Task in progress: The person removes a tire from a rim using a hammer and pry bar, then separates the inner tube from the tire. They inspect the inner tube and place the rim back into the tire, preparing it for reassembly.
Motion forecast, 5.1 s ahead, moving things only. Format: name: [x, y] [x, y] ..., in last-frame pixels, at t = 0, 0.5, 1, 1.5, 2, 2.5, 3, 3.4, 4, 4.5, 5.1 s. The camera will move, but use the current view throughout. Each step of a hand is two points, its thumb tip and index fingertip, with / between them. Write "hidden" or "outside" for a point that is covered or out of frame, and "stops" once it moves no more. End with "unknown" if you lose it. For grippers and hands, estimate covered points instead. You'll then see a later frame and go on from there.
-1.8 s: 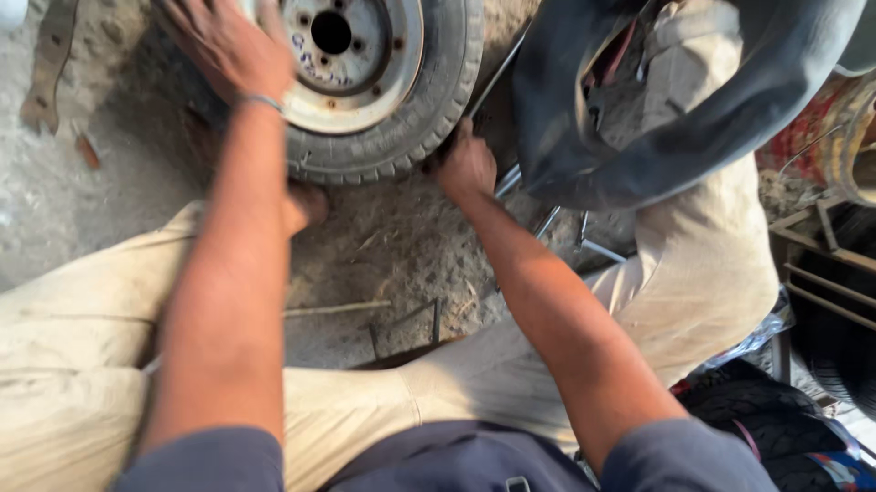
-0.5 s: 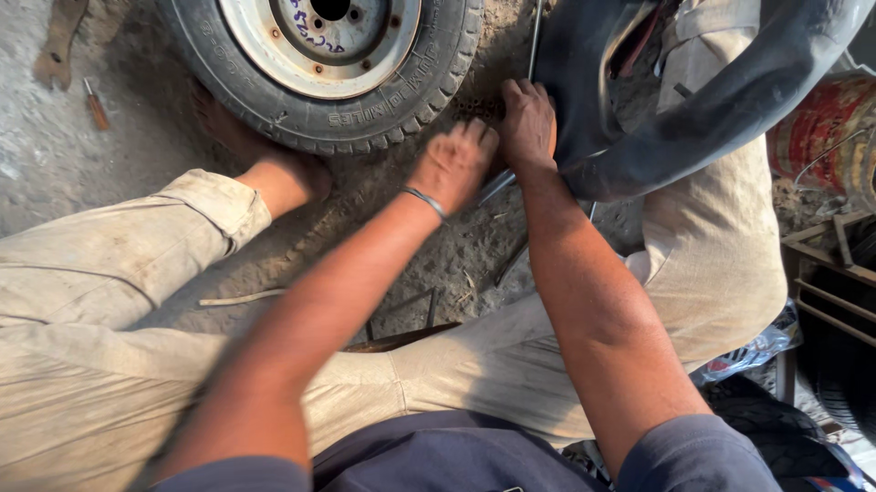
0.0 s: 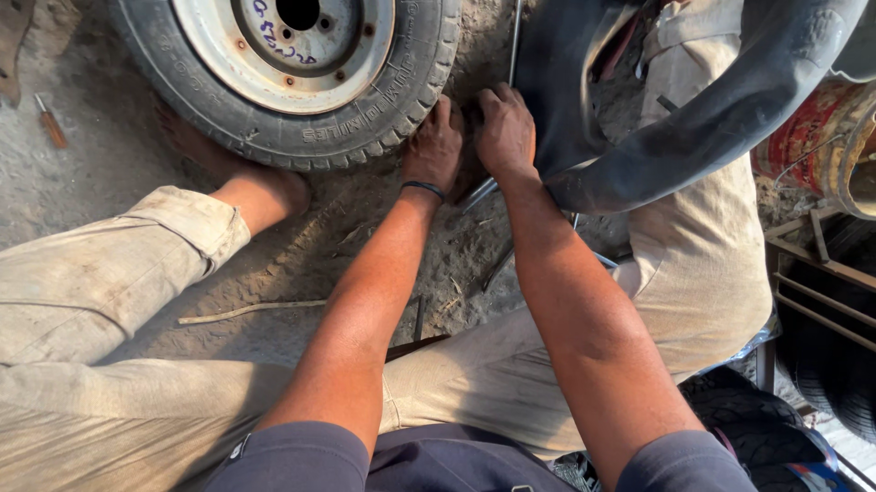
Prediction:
handful of small rusty nuts: [469, 120] [469, 120] [463, 119] [456, 116] [461, 119] [456, 118] [460, 115] [449, 111] [443, 123] [441, 140] hidden
left hand: [450, 120]/[445, 98] [440, 147]/[442, 128] [443, 133]/[446, 122] [448, 152]/[436, 112] [454, 145]/[434, 107] [456, 150]/[437, 125] [451, 153]/[435, 127] [443, 143]/[433, 124] [421, 136]/[417, 140] [416, 124]/[420, 127] [434, 131]/[428, 128]
right hand: [486, 115]/[483, 102] [490, 94]/[495, 91] [470, 113]/[471, 91] [461, 113]/[463, 82] [481, 125]/[474, 93] [465, 132]/[464, 98] [462, 122]/[468, 100] [447, 109]/[455, 91] [451, 129]/[450, 112] [440, 142]/[445, 131] [478, 118]/[488, 101]

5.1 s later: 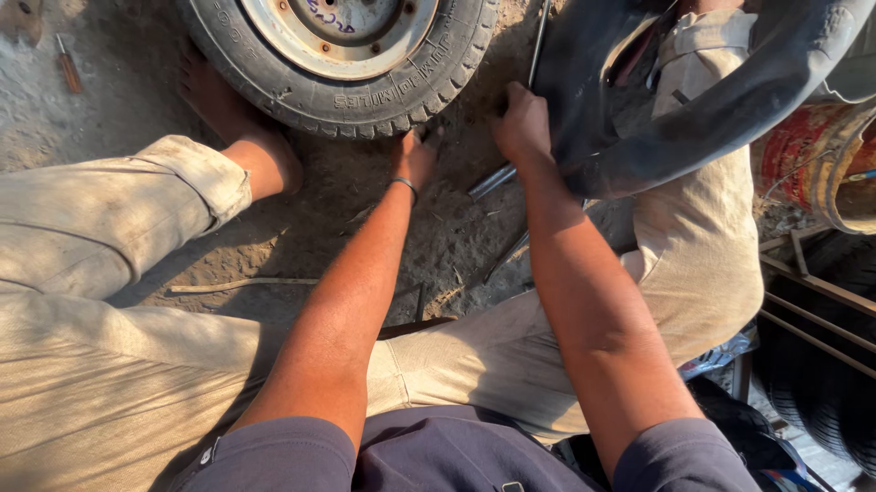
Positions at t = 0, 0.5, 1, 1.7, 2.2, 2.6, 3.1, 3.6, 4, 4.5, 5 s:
small tire on a metal rim: [345, 4] [345, 4] [345, 4] [345, 4] [345, 4] [345, 4] [345, 4] outside outside [376, 52] [361, 44]
handful of small rusty nuts: hidden hidden hidden [503, 122] [502, 120] [501, 117] [500, 114] [492, 102] [511, 77] [427, 68] hidden
left hand: [449, 122]/[443, 118] [436, 144]/[445, 120] [432, 140]/[441, 118] [431, 131]/[439, 111] [429, 136]/[438, 108] [433, 140]/[443, 104] [495, 118]/[491, 101] outside [383, 12]/outside [328, 50]/[326, 67] [322, 54]/[329, 78]
right hand: [492, 113]/[503, 98] [483, 125]/[473, 110] [482, 128]/[469, 111] [495, 99]/[492, 99] [485, 101]/[497, 91] [453, 96]/[454, 71] [491, 79]/[483, 81] [492, 64]/[490, 71] [512, 35]/[508, 44] [407, 65]/[412, 63] [351, 97]/[348, 81]

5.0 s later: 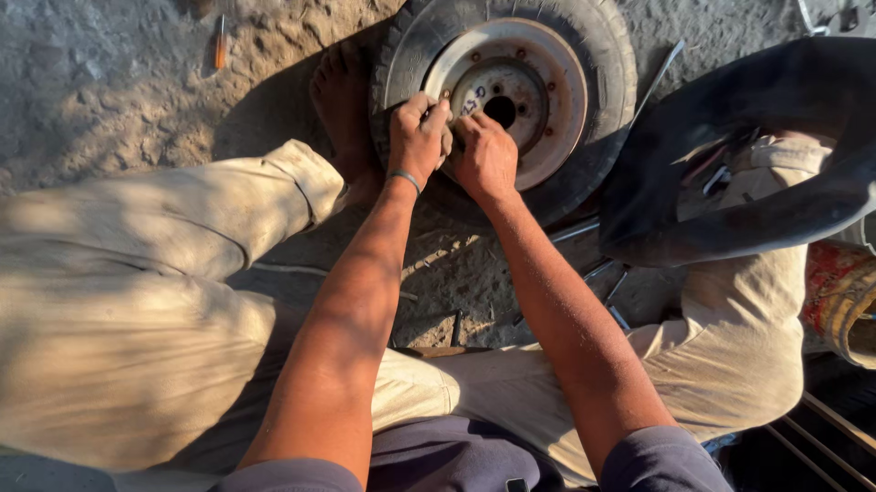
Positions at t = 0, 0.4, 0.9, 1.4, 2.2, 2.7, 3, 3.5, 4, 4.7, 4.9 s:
left hand: [446, 101]/[444, 121] [436, 85]/[449, 108] [439, 94]/[446, 110] stops
right hand: [454, 141]/[457, 126] [451, 129]/[454, 114] [461, 123]/[465, 118] [450, 144]/[464, 130] stops

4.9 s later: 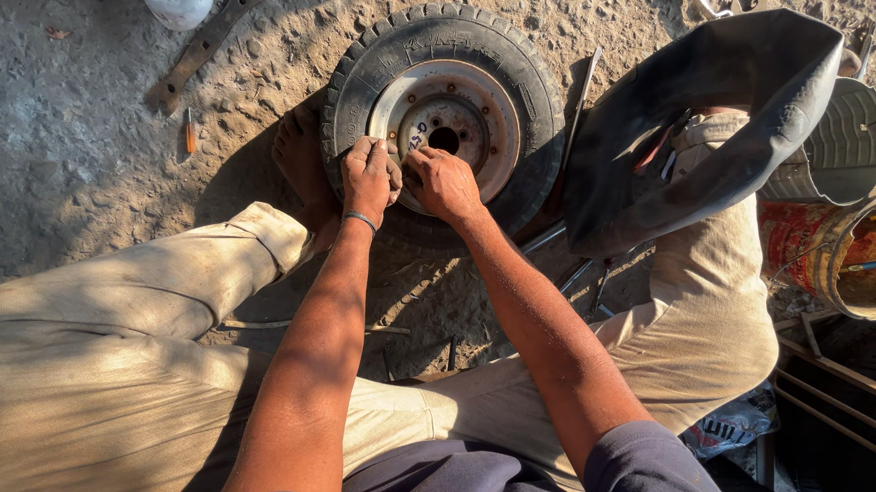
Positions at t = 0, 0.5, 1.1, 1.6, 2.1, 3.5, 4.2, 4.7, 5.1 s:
left hand: [382, 140]/[393, 152] [381, 140]/[393, 149] [381, 139]/[393, 145] [381, 139]/[392, 145] [381, 139]/[393, 145] [366, 102]/[376, 116] [370, 103]/[379, 120] [369, 103]/[378, 120] [349, 89]/[378, 120]
right hand: [410, 181]/[409, 160] [412, 184]/[411, 164] [412, 184]/[408, 164] [413, 185]/[410, 164] [413, 184]/[413, 165] [439, 150]/[434, 143] [403, 139]/[407, 133] [418, 120]/[416, 117] [371, 148]/[363, 125]

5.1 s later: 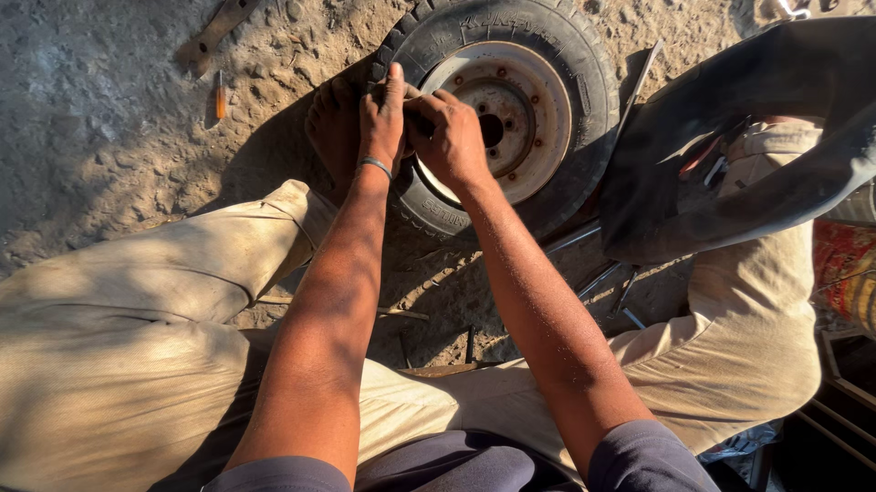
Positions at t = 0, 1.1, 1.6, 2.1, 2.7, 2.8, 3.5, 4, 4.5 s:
small tire on a metal rim: [489, 127] [490, 127] [490, 126] [490, 126] [489, 124] [483, 124] [465, 134] stops
left hand: [393, 64]/[419, 99] [411, 78]/[418, 103] [410, 78]/[418, 103] [408, 79]/[417, 103] [419, 62]/[419, 85] [430, 41]/[419, 62] [416, 39]/[418, 60] [418, 38]/[421, 60] [397, 16]/[409, 45]
right hand: [413, 131]/[406, 105] [440, 132]/[442, 112] [438, 129]/[444, 108] [438, 129]/[446, 114] [489, 130]/[487, 116] [488, 134]/[489, 112] [460, 91]/[470, 82] [461, 96]/[464, 77] [414, 77]/[418, 55]

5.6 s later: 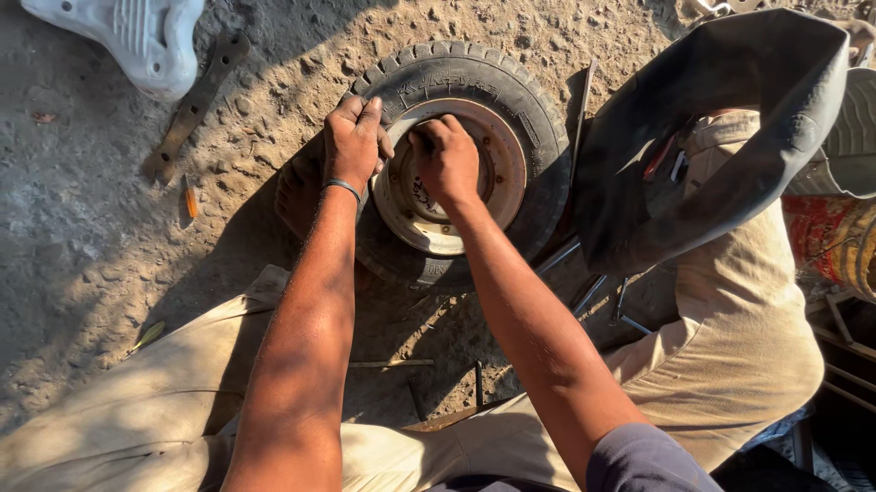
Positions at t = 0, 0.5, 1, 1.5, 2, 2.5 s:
right hand: [414, 137]/[421, 130] [405, 151]/[422, 131] [405, 153]/[423, 130] [407, 149]/[423, 130] [406, 154]/[422, 131] [410, 147]/[424, 138]

